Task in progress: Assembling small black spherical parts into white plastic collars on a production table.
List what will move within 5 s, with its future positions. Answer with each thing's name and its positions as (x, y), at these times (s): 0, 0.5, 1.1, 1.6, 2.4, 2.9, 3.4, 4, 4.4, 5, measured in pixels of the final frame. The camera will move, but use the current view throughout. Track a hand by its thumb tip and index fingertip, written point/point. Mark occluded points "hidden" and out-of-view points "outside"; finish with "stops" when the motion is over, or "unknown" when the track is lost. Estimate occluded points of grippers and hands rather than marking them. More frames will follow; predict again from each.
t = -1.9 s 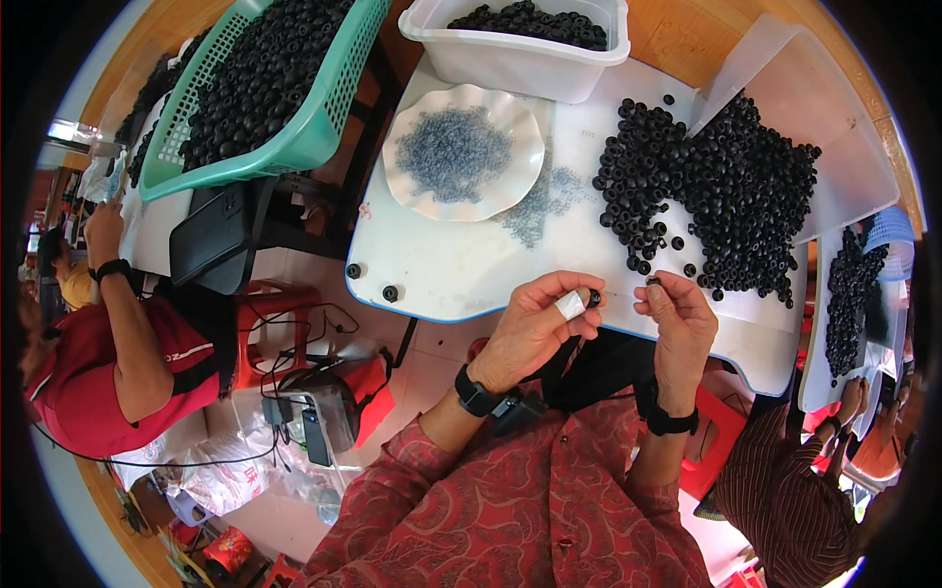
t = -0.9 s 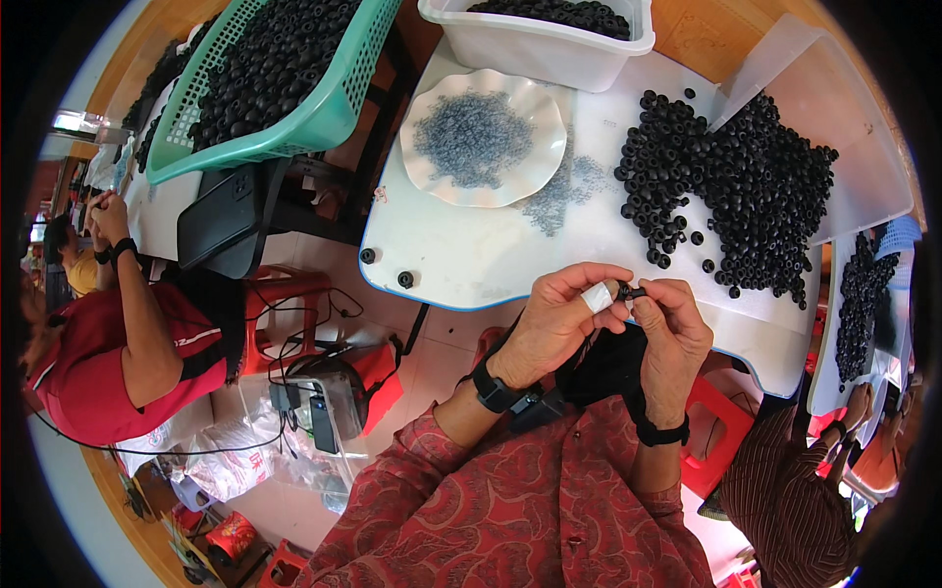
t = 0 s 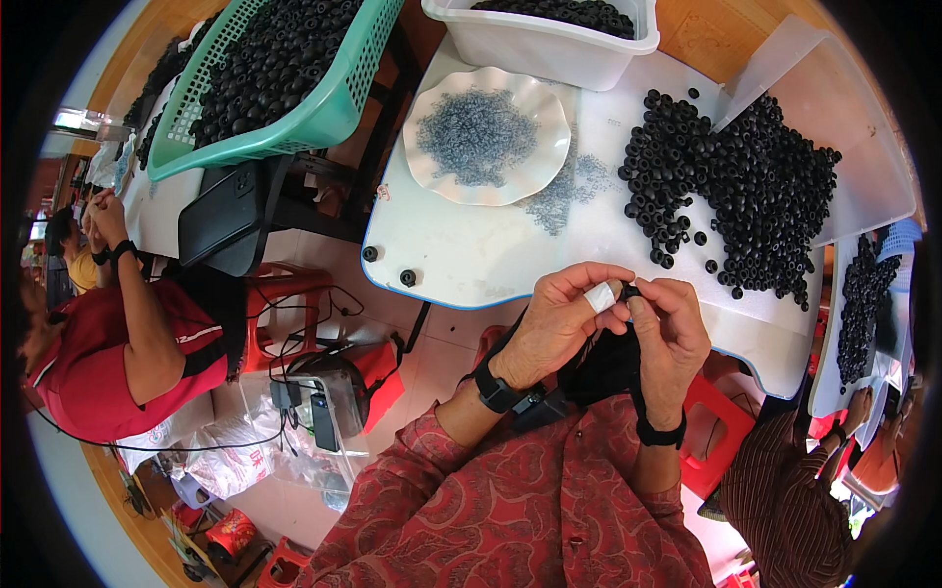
black round socket part: (626, 291) (622, 289) (623, 289) (623, 289) (619, 288) (618, 290) (613, 292) (608, 303) (607, 306) (600, 333)
small black insert cap: (634, 291) (634, 291) (635, 290) (635, 290) (631, 291) (628, 292) (620, 293) (616, 302) (613, 307) (607, 337)
left hand: (609, 287)/(627, 271) (606, 284)/(624, 271) (606, 287)/(625, 271) (606, 288)/(624, 268) (601, 285)/(620, 270) (604, 287)/(618, 271) (601, 290)/(614, 279) (595, 303)/(608, 293) (595, 304)/(606, 295) (591, 326)/(605, 320)
right hand: (634, 302)/(641, 281) (637, 300)/(644, 285) (637, 301)/(645, 288) (636, 301)/(646, 286) (632, 302)/(642, 286) (630, 305)/(641, 282) (624, 303)/(629, 288) (616, 311)/(620, 301) (615, 315)/(621, 304) (607, 345)/(616, 332)

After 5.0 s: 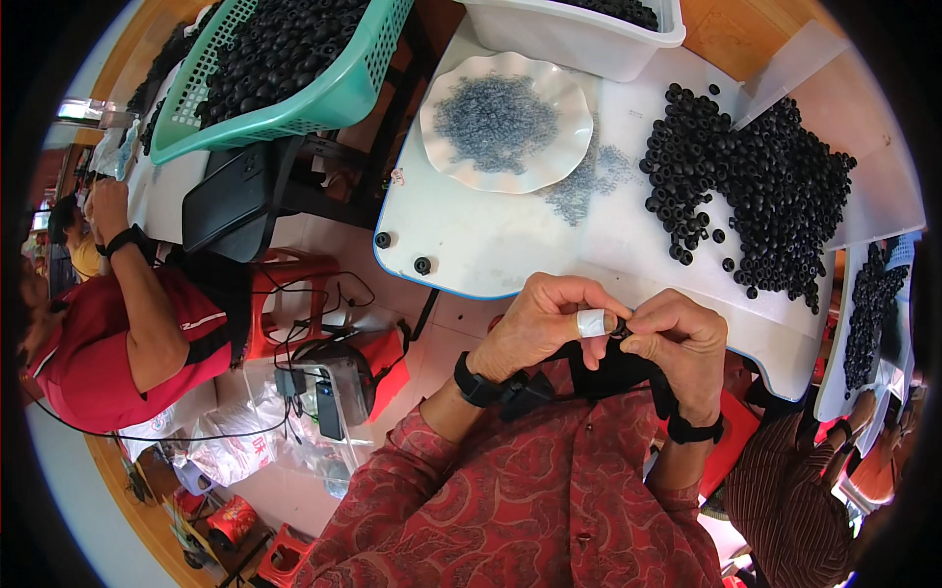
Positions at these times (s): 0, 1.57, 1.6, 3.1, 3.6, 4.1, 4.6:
left hand: (610, 320)/(623, 315) (603, 254)/(614, 238) (604, 256)/(616, 240) (626, 279)/(624, 256) (620, 273)/(619, 242) (611, 272)/(608, 245) (611, 265)/(615, 248)
right hand: (625, 341)/(634, 328) (634, 253)/(633, 241) (636, 253)/(636, 239) (600, 278)/(602, 239) (597, 271)/(592, 236) (593, 268)/(585, 243) (614, 264)/(609, 238)

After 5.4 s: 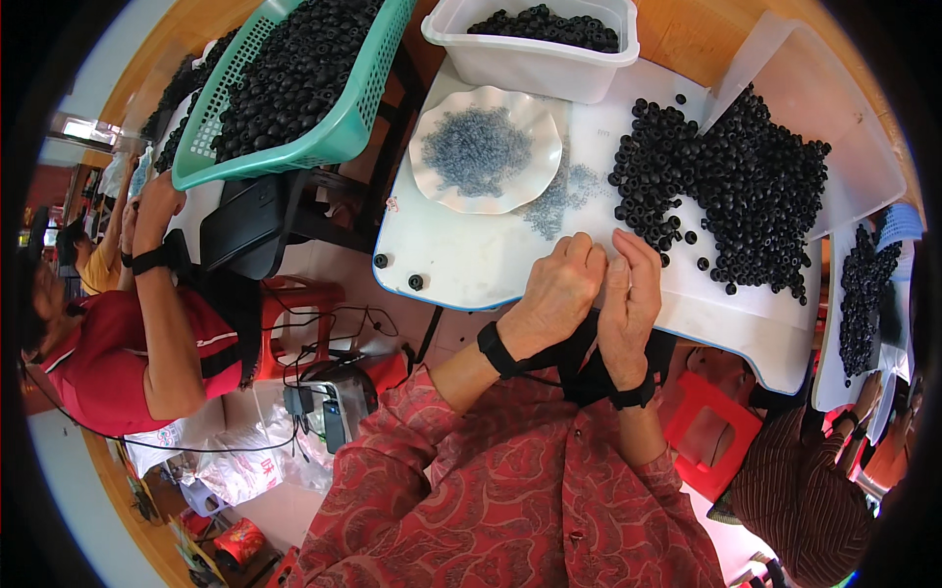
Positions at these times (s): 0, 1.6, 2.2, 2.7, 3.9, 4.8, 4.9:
left hand: (596, 275)/(599, 257) (590, 267)/(597, 244) (579, 255)/(593, 244) (587, 268)/(601, 254) (584, 277)/(598, 261) (575, 280)/(590, 267) (574, 281)/(590, 268)
right hand: (623, 260)/(619, 241) (605, 270)/(603, 253) (599, 267)/(602, 260) (613, 281)/(616, 271) (607, 293)/(610, 278) (602, 298)/(603, 281) (602, 298)/(602, 282)

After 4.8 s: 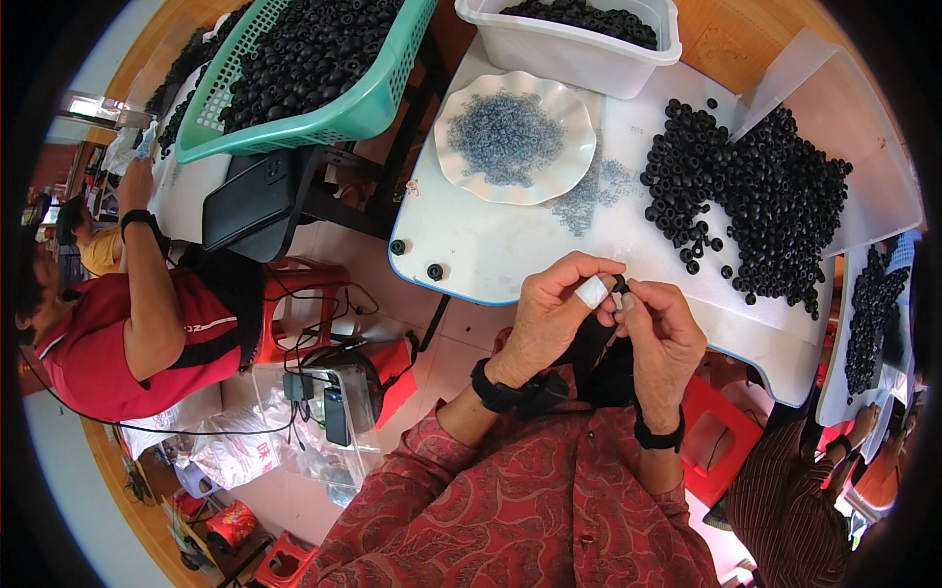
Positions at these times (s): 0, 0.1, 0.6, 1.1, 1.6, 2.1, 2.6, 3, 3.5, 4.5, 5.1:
black round socket part: (618, 282) (617, 283) (615, 288) (612, 288) (613, 289) (611, 287) (611, 286) (610, 287) (605, 294) (595, 287) (599, 282)
small black insert cap: (624, 288) (624, 288) (623, 293) (619, 294) (619, 294) (615, 294) (618, 293) (615, 295) (611, 301) (603, 296) (612, 292)
left hand: (603, 280)/(619, 268) (602, 281)/(619, 269) (601, 287)/(615, 274) (597, 284)/(613, 273) (596, 288)/(612, 275) (597, 287)/(610, 272) (597, 286)/(611, 269) (596, 284)/(611, 270) (592, 290)/(607, 279) (578, 278)/(597, 273) (582, 280)/(602, 264)
right hand: (629, 301)/(631, 284) (630, 301)/(631, 285) (627, 306)/(629, 290) (626, 306)/(627, 294) (621, 308)/(623, 296) (620, 308)/(622, 291) (619, 308)/(625, 294) (618, 310)/(624, 297) (614, 312)/(617, 300) (611, 308)/(609, 295) (615, 304)/(616, 289)

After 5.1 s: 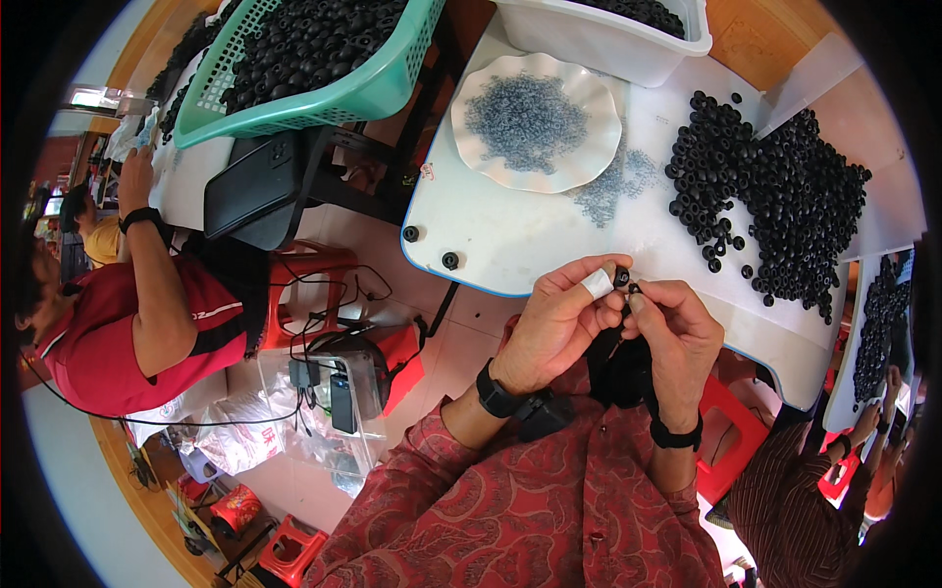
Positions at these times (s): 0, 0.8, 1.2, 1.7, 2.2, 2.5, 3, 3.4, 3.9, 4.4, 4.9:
black round socket part: (621, 276) (626, 277) (626, 277) (627, 280) (626, 284) (623, 285) (618, 272) (624, 265) (628, 267) (625, 270) (625, 249)
small black insert cap: (634, 288) (636, 286) (636, 284) (634, 288) (632, 290) (629, 292) (630, 277) (630, 265) (636, 272) (632, 274) hidden
left hand: (604, 274)/(624, 258) (609, 273)/(628, 257) (610, 273)/(628, 256) (609, 276)/(627, 261) (613, 282)/(630, 265) (610, 281)/(625, 267) (604, 273)/(614, 259) (610, 258)/(622, 247) (613, 261)/(630, 251) (611, 267)/(626, 255) (603, 254)/(623, 238)
right hand: (638, 301)/(639, 285) (641, 297)/(641, 282) (642, 298)/(641, 281) (641, 298)/(640, 285) (635, 301)/(638, 288) (632, 304)/(635, 291) (626, 287)/(627, 274) (633, 275)/(639, 259) (637, 283)/(646, 267) (631, 284)/(640, 269) (631, 261)/(637, 252)

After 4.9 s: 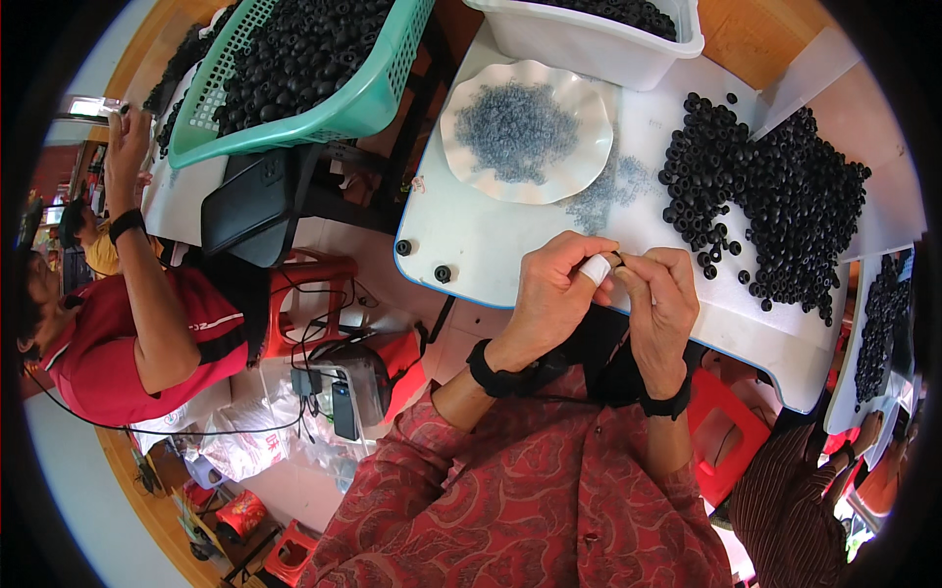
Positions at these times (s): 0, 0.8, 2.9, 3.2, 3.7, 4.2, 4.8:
black round socket part: (618, 259) hidden hidden hidden hidden hidden (633, 273)
left hand: (596, 264)/(615, 248) (611, 286)/(630, 262) (619, 304)/(622, 281) (623, 305)/(625, 281) (615, 272)/(628, 255) (611, 268)/(619, 251) (620, 267)/(631, 253)
right hand: (624, 271)/(630, 261) (631, 277)/(632, 243) (579, 291)/(571, 276) (588, 288)/(579, 270) (666, 279)/(669, 258) (627, 278)/(631, 257) (634, 283)/(644, 270)

